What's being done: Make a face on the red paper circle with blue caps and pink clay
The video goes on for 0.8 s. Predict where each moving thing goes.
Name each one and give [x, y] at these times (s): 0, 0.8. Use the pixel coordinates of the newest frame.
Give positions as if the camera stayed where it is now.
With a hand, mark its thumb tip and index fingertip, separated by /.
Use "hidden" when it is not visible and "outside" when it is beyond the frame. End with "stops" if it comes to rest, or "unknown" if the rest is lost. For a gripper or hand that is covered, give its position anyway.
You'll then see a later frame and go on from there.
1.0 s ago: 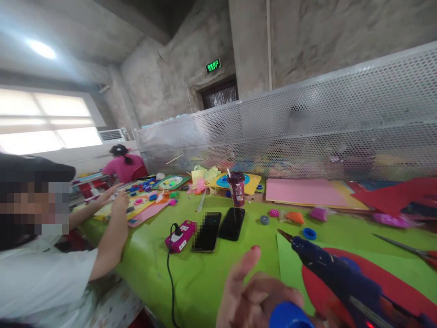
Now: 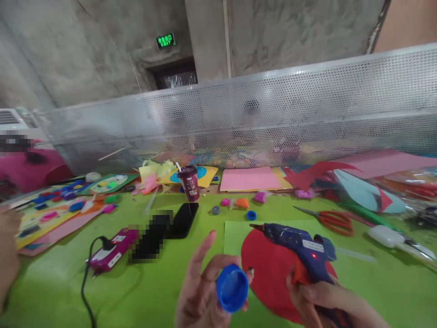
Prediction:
blue hot glue gun: [307, 250] [325, 234]
blue bottle cap: [232, 288] [285, 270]
left hand: [219, 294]/[208, 238] [275, 269]/[261, 228]
right hand: [298, 282]/[290, 291] [326, 262]/[323, 276]

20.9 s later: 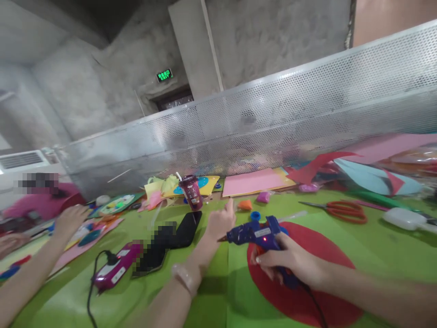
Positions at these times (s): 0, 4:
blue hot glue gun: [262, 236] [356, 192]
left hand: [232, 213]/[229, 206] [259, 222]/[258, 209]
right hand: [256, 258]/[263, 266] [311, 204]/[299, 212]

